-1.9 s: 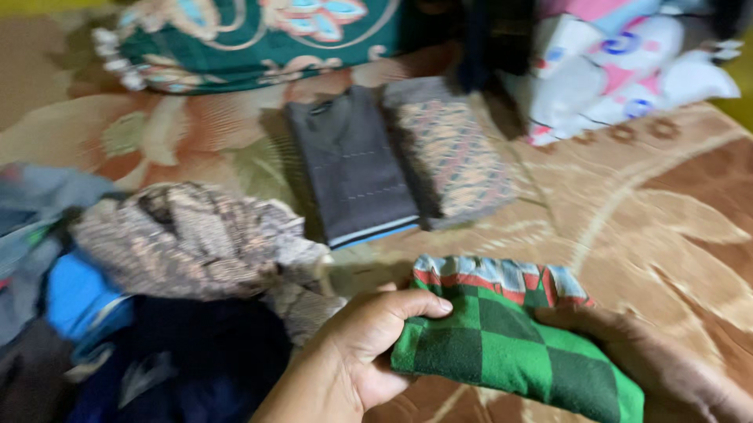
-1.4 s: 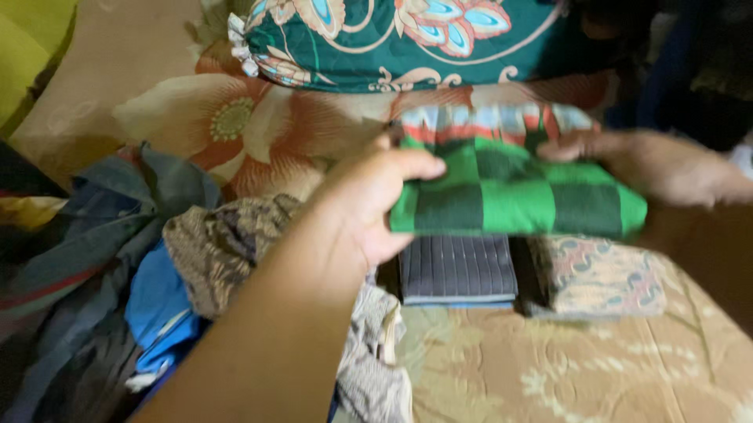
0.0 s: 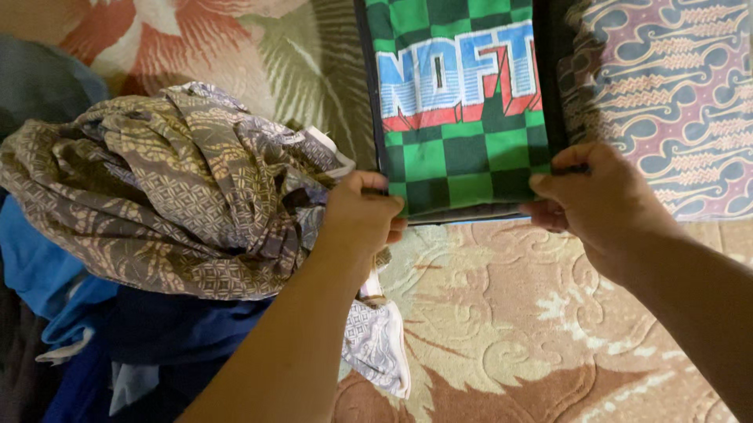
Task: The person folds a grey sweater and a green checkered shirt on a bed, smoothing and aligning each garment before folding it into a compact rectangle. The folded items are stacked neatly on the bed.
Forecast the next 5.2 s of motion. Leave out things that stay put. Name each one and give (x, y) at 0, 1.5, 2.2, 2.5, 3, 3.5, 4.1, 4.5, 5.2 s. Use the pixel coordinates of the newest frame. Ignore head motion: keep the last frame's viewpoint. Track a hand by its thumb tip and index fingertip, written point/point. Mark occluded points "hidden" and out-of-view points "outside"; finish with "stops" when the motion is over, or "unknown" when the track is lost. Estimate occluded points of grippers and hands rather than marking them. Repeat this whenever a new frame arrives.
green checkered shirt: (459, 94) (485, 67) stops
dark grey pants with brownish elastic waistband: (18, 352) (18, 352) (18, 352) (18, 352) (18, 352) (18, 352) (18, 352) (18, 352) outside
left hand: (403, 200)/(390, 186) (414, 288)/(405, 256) outside outside outside outside outside outside outside
right hand: (538, 177)/(546, 172) (525, 269)/(533, 253) outside/(577, 379) outside outside outside outside outside outside

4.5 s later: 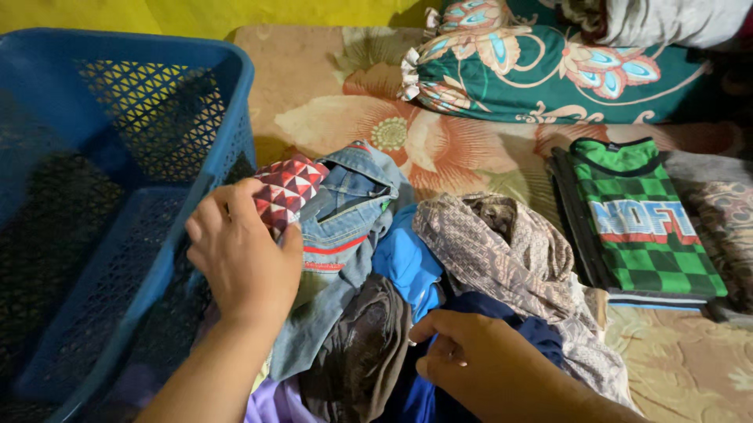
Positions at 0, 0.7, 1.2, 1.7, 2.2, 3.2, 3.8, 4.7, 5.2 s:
dark grey pants with brownish elastic waistband: (359, 347) (380, 331) (637, 337) outside outside outside hidden outside outside
left hand: (294, 231)/(257, 191) (463, 329)/(450, 329) (651, 312)/(595, 267) outside outside unknown
right hand: (424, 368)/(417, 341) (471, 385)/(457, 325) (730, 327)/(715, 279) unknown

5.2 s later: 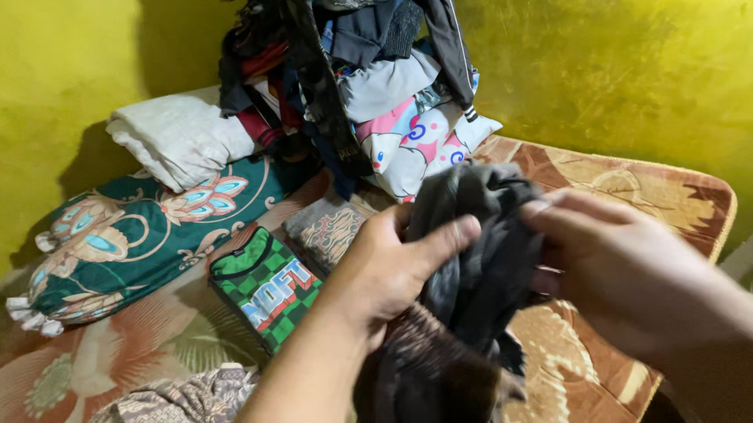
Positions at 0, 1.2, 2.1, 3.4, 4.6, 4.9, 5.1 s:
dark grey pants with brownish elastic waistband: (465, 300) (580, 208) (525, 177) (520, 235) (557, 222) (568, 215) (555, 204)
left hand: (466, 235)/(466, 224) (537, 179)/(537, 179) (491, 98)/(512, 106) (552, 183)/(539, 181) (573, 231)/(555, 207) (530, 189)/(526, 172) (506, 132)/(528, 143)
right hand: (533, 208)/(517, 221) (621, 111)/(608, 136) (555, 178)/(521, 157) (544, 181)/(527, 195) (557, 161)/(551, 171) (591, 130)/(579, 144) (568, 153)/(560, 166)

